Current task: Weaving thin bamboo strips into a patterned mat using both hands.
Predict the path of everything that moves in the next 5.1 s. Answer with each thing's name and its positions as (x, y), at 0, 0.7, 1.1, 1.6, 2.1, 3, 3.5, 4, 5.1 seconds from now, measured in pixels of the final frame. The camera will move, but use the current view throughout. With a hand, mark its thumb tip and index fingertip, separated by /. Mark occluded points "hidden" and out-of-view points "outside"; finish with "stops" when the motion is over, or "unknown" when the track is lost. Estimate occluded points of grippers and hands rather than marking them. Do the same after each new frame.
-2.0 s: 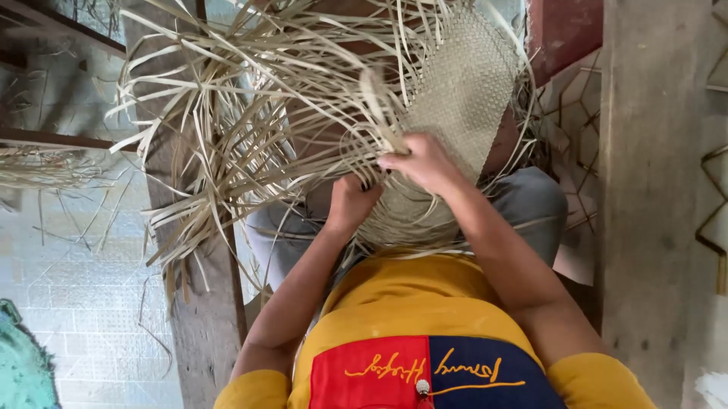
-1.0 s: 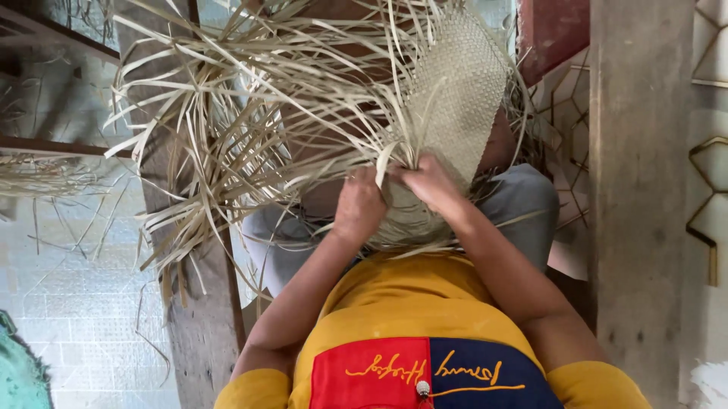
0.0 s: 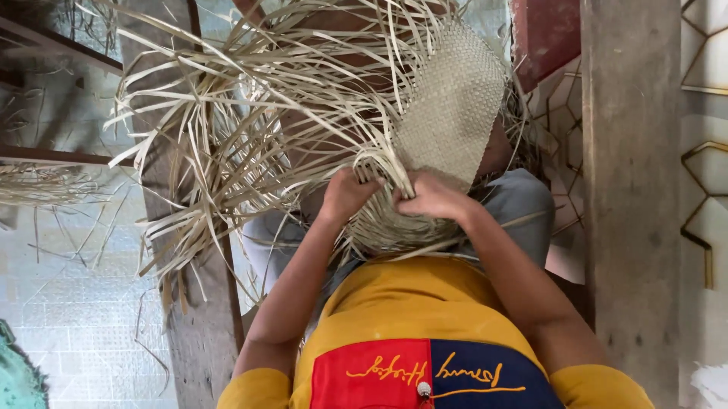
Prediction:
left hand: (376, 181)/(369, 195) (382, 181)/(376, 195) (380, 187)/(373, 188) (381, 186)/(374, 189) (384, 184)/(372, 188) (379, 176)/(372, 180) (383, 177)/(375, 166) (378, 174)/(375, 166) (356, 197)/(370, 181)
right hand: (399, 217)/(402, 208) (387, 193)/(401, 195) (396, 196)/(401, 199) (380, 161)/(382, 148) (382, 163)/(387, 163) (372, 302)/(349, 282) (396, 213)/(386, 197) (401, 212)/(405, 205) (410, 169)/(406, 160)

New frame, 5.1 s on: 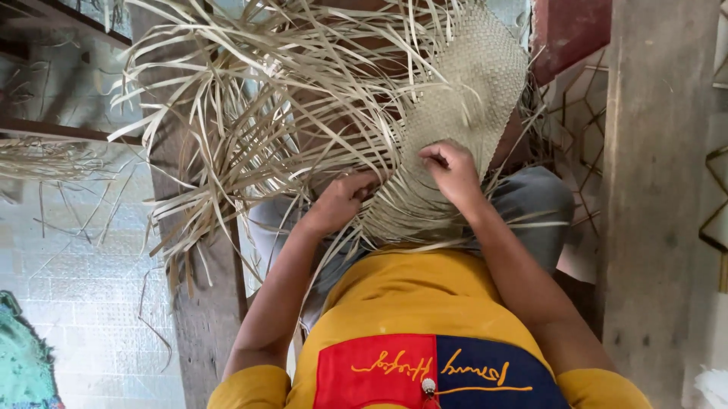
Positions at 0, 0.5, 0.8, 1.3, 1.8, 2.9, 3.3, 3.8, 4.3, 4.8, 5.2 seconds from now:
left hand: (367, 186)/(382, 170) (356, 203)/(352, 206) (333, 238)/(322, 243) (372, 194)/(366, 187) (377, 200)/(374, 206) (222, 115)/(204, 97) (391, 167)/(391, 158) (277, 82)/(282, 88) (328, 140)/(341, 133) (297, 156)/(301, 152) (334, 173)/(340, 173)
right hand: (423, 160)/(420, 151) (403, 164)/(411, 161) (402, 166)/(413, 161) (406, 165)/(403, 156) (403, 169)/(404, 175) (385, 168)/(389, 164) (391, 160)/(395, 159) (389, 164)/(391, 166) (388, 169)/(390, 167) (387, 169)/(389, 165) (391, 165)/(389, 160)

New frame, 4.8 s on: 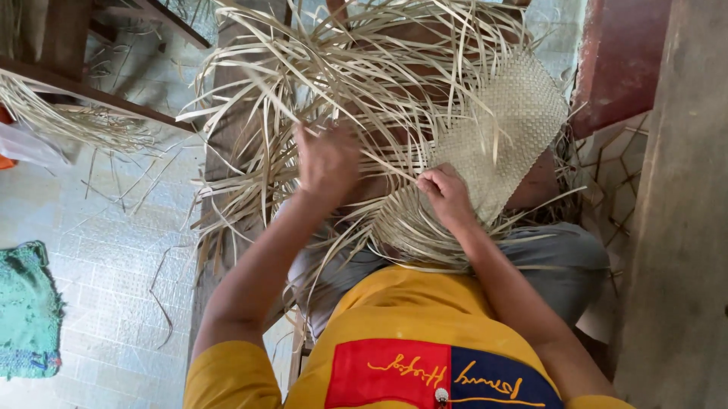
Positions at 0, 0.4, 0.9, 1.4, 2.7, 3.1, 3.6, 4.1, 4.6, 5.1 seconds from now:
partly woven bamboo mat with loose strip ends: (474, 150) (480, 146) (482, 145) (476, 142) (470, 168) (471, 170) (475, 163) (478, 161) (477, 163) (484, 157)
left hand: (337, 155)/(341, 152) (367, 177)/(373, 178) (375, 204)/(374, 201) (394, 198)/(394, 197) (392, 208)/(392, 208) (396, 216)/(396, 214) (383, 210)/(381, 207) (367, 228)/(363, 228) (393, 212)/(389, 207) (422, 216)/(428, 204)
right hand: (417, 183)/(419, 180) (421, 179)/(420, 175) (431, 174)/(437, 171) (409, 180)/(413, 162) (480, 240)/(475, 234) (520, 332)/(525, 311) (442, 208)/(443, 190) (438, 208)/(449, 182) (441, 207)/(424, 191) (427, 193)/(427, 183)

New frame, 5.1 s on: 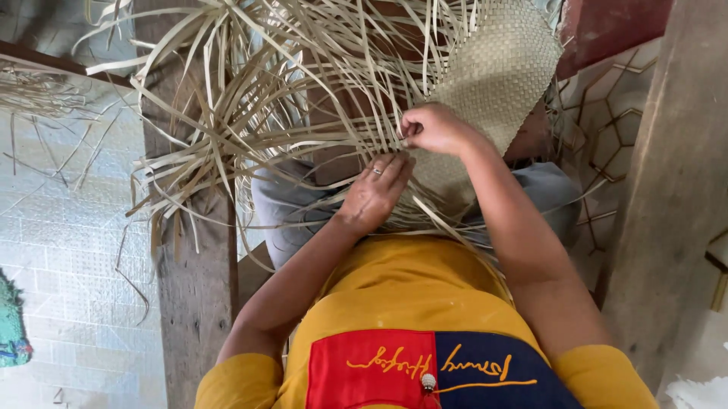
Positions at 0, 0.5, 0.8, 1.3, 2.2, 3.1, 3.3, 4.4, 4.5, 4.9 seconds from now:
partly woven bamboo mat with loose strip ends: (469, 108) (470, 107) (467, 107) (464, 112) (457, 121) stops
left hand: (403, 179)/(408, 165) (396, 177)/(408, 158) (373, 173)/(379, 160) (365, 172)/(357, 164) (362, 176)/(365, 171) (363, 176)/(368, 170) (370, 177)/(371, 172) (364, 178)/(368, 174) (362, 178)/(368, 174) (350, 185)/(358, 177)
right hand: (406, 152)/(406, 140) (393, 126)/(400, 119) (406, 122)/(409, 113) (395, 152)/(397, 144) (372, 167)/(374, 164) (379, 213)/(386, 207) (382, 197)/(382, 190) (373, 198)/(383, 198) (379, 198)/(387, 201) (378, 200)/(386, 210)

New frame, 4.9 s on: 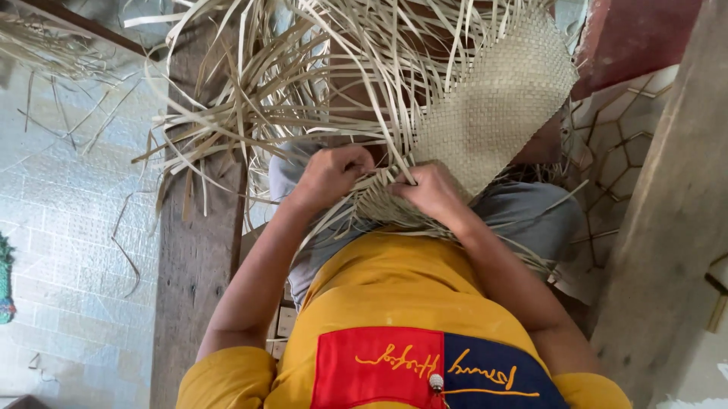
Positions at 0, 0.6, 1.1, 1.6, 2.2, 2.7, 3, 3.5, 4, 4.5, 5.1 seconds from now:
partly woven bamboo mat with loose strip ends: (472, 123) (471, 123) (484, 113) (478, 112) (486, 116) (502, 111) (495, 113) (496, 122) (491, 124) (510, 119) (486, 121)
left hand: (364, 171)/(373, 164) (377, 169)/(382, 163) (379, 155)/(379, 149) (385, 159)/(379, 155) (386, 156)/(382, 156) (394, 162)/(385, 169) (391, 152)/(382, 163) (396, 152)/(379, 167) (403, 154)/(403, 158) (419, 157)/(410, 163) (396, 154)/(398, 156)
right hand: (390, 188)/(397, 199) (395, 178)/(396, 183) (391, 129)/(401, 120) (390, 144)/(395, 143) (412, 165)/(424, 167) (419, 139)/(425, 135) (410, 147)/(417, 153) (410, 185)/(431, 190) (418, 161)/(417, 169) (445, 104)/(449, 112) (423, 178)/(441, 186)

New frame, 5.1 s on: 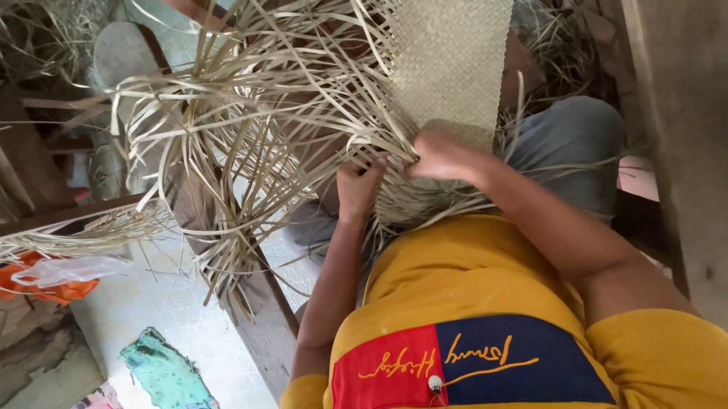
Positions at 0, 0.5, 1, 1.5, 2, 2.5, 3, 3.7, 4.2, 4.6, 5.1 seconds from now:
left hand: (378, 166)/(383, 166) (381, 157)/(386, 160) (389, 154)/(389, 168) (393, 151)/(391, 169) (392, 154)/(397, 158) (398, 160)/(383, 171) (390, 150)/(380, 170) (396, 148)/(386, 159) (391, 145)/(388, 156) (208, 76)/(212, 86) (370, 177)/(363, 174)
right hand: (407, 180)/(432, 174) (393, 169)/(427, 171) (369, 132)/(381, 134) (386, 156)/(412, 154) (399, 161)/(429, 155) (386, 151)/(400, 151) (391, 149)/(411, 144) (392, 139)/(412, 91) (424, 167)/(422, 163) (452, 191)/(457, 186) (481, 160)/(502, 126)

